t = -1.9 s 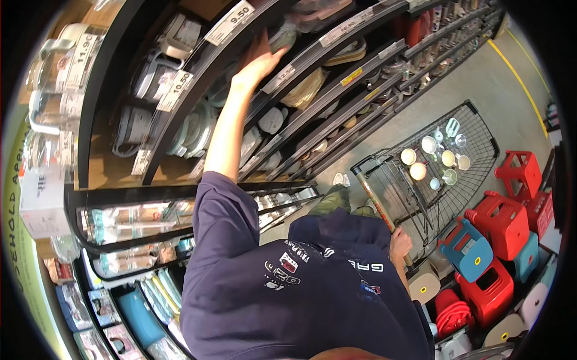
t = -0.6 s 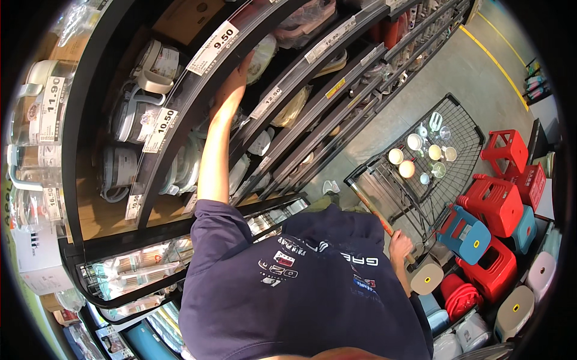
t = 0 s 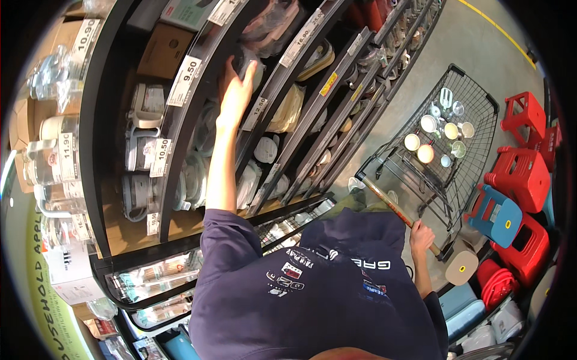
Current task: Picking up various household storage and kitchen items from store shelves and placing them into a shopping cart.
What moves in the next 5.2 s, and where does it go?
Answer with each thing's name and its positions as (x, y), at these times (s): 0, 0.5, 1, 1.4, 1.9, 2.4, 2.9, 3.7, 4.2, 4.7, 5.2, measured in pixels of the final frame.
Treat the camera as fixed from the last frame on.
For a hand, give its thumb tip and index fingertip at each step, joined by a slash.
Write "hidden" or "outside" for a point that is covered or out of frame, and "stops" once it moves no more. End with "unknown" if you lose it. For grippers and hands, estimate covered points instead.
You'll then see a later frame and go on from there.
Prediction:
black wire shopping cart: (431, 155) (431, 155) (432, 153) (431, 153) (437, 151) (437, 151) (433, 147) (435, 142) (432, 144) stops
rectangular food container with pink clips: (272, 25) (274, 24) (270, 26) (288, 34) (288, 38) (388, 92) (444, 157) (423, 159) (421, 147) (424, 141) (424, 141)
rectangular food container with cream rim: (288, 110) (288, 110) (288, 110) (288, 110) (288, 110) (288, 110) (288, 110) (288, 110) (288, 110) (288, 110) (281, 122)
left hand: (256, 64)/(233, 56) (248, 13)/(260, 16) (234, 42)/(234, 36) (251, 54)/(246, 44) (252, 54)/(247, 49) (345, 120)/(337, 114) (362, 182)/(355, 173) (365, 183)/(359, 175) (368, 181)/(361, 173) (372, 176)/(368, 170) (374, 179)/(368, 174)
right hand: (419, 220)/(418, 229) (418, 220)/(417, 227) (418, 218)/(417, 226) (418, 218)/(417, 226) (305, 83)/(325, 66) (393, 124)/(412, 112) (447, 170)/(449, 167) (434, 160)/(434, 154) (432, 136)/(438, 128) (287, 106)/(293, 90) (287, 99)/(288, 93)

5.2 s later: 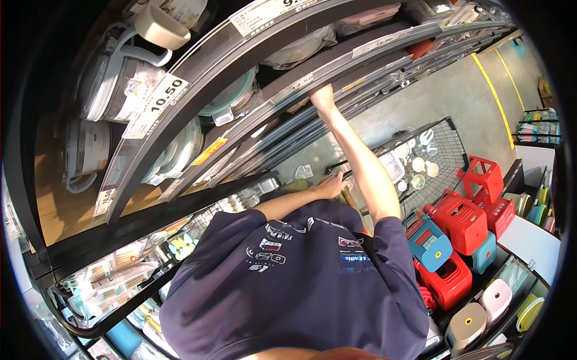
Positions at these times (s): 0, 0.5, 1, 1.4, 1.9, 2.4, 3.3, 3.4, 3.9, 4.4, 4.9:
black wire shopping cart: (406, 175) (407, 182) (402, 184) (406, 180) (410, 179) (413, 181) (421, 177) (423, 174) (436, 164) (443, 160) (436, 155)
rectangular food container with cream rim: (299, 103) (350, 131) (419, 179) (422, 174) (420, 178) (455, 155) stops
left hand: (345, 183)/(340, 176) (346, 183)/(340, 174) (336, 182)/(329, 174) (333, 182)/(330, 181) (334, 180)/(333, 179) (333, 179)/(334, 179) (360, 162)/(353, 161) (364, 160)/(355, 157) (383, 146)/(374, 143) (394, 140)/(384, 143) (289, 120)/(293, 124)
right hand: (305, 77)/(306, 71) (370, 136)/(369, 138) (423, 190)/(421, 189) (423, 183)/(417, 180) (416, 189)/(413, 185) (411, 191)/(409, 190) (391, 236)/(397, 230) (394, 236)/(401, 231) (405, 224)/(411, 224) (422, 214)/(426, 218) (427, 216)/(431, 220)

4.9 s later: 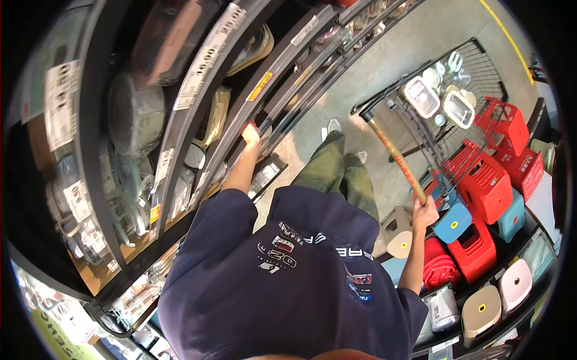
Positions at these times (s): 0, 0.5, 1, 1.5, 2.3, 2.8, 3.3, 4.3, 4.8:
black wire shopping cart: (431, 112) (430, 120) (436, 122) (437, 115) (433, 118) (431, 126) (428, 121) (448, 176) (437, 139)
large round clear container: (249, 102) (248, 101) (256, 104) (279, 116) (298, 131) (291, 164) (300, 180) (392, 203) (462, 126)
left hand: (248, 119)/(254, 120) (237, 111)/(243, 109) (247, 118)/(251, 115) (278, 143)/(280, 139) (288, 164)/(294, 159) (288, 187)/(290, 182) (301, 194)/(305, 189) (367, 216)/(367, 211) (388, 187)/(381, 178)
right hand: (421, 197)/(426, 202) (423, 197)/(427, 196) (423, 195)/(427, 197) (422, 195)/(427, 198) (421, 194)/(427, 194) (418, 190)/(425, 191) (429, 179)/(439, 173) (387, 228)/(409, 200) (461, 149)/(464, 142)

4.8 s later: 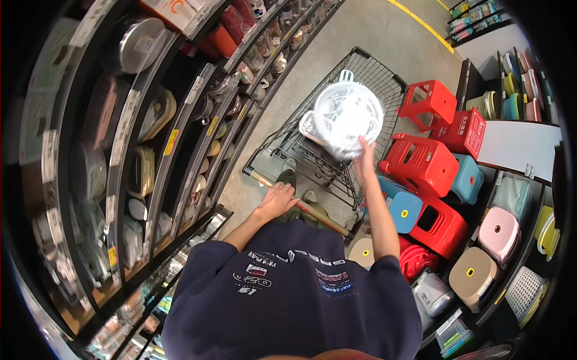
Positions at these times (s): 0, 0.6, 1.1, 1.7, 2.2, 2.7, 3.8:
large round clear container: (348, 117) (358, 88) (359, 85) (359, 76) stops
small round container with red rim: hidden (205, 108) (205, 108) (205, 108) (205, 108) (205, 109) (299, 90)
left hand: (300, 198)/(292, 193) (299, 205)/(289, 200) (299, 208)/(290, 203) (224, 136)/(225, 136) (207, 121)/(208, 124) (203, 126)/(203, 127) (268, 143)/(269, 145)
right hand: (360, 138)/(367, 132) (366, 99)/(365, 102) (361, 103)/(360, 106) (343, 174)/(341, 173) (339, 220)/(338, 224) stops

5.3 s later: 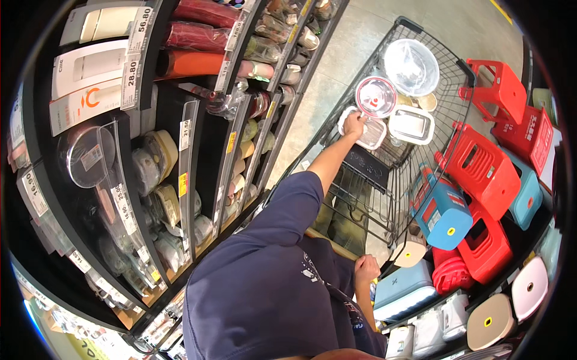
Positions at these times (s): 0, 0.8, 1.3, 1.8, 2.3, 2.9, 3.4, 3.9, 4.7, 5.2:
black wire shopping cart: (383, 153) (381, 154) (385, 152) (387, 126) (404, 97) (408, 59) (414, 35) (415, 22) stops
small round container with red rim: (376, 96) (376, 100) (377, 100) outside stops
red bottle in plastic wrap: (197, 37) (197, 37) (197, 37) (197, 37) (197, 37) (206, 35) (205, 37) (200, 41) (208, 45) outside
left hand: (367, 118)/(361, 116) (354, 109)/(353, 107) (356, 117)/(355, 110) (329, 110)/(332, 111) (241, 83)/(229, 71) (209, 33)/(199, 46) (211, 36)/(197, 48) (215, 38)/(192, 41) (226, 50)/(197, 40) outside
right hand: (365, 256)/(364, 261) (364, 257)/(363, 261) (364, 254)/(364, 260) (387, 228)/(388, 235) (414, 189)/(414, 196) (427, 157)/(428, 166) (442, 130)/(443, 144) (444, 107)/(445, 121) (443, 107)/(443, 122) (438, 106)/(439, 120)

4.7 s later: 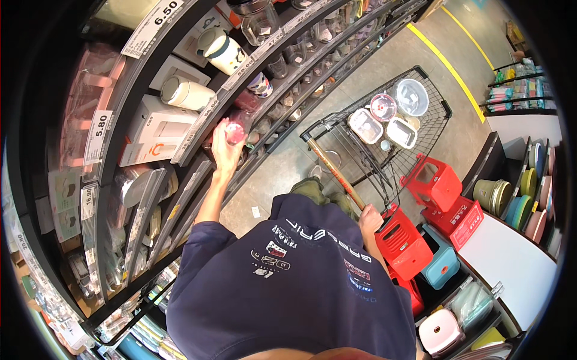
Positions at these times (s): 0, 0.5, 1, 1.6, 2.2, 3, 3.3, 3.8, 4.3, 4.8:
black wire shopping cart: (377, 139) (379, 139) (382, 145) (384, 141) (382, 138) (385, 142) (388, 141) (392, 132) (391, 126) (392, 127)
red bottle in plastic wrap: (236, 130) (324, 138) (402, 160) (389, 167) (383, 172) (401, 153) stops
left hand: (245, 136)/(229, 122) (331, 152)/(325, 120) (401, 168)/(405, 153) (390, 173)/(394, 164) (386, 175)/(389, 168) (380, 144)/(379, 141) (302, 133)/(301, 129) (285, 123)/(269, 109) (274, 114)/(267, 112) (279, 121)/(269, 108)
right hand: (370, 204)/(368, 212) (367, 203)/(365, 210) (358, 207)/(357, 212) (353, 214)/(354, 217) (353, 217)/(355, 217) (364, 205)/(364, 213) (374, 198)/(373, 206) (388, 193)/(386, 202) (392, 195)/(389, 202) unknown

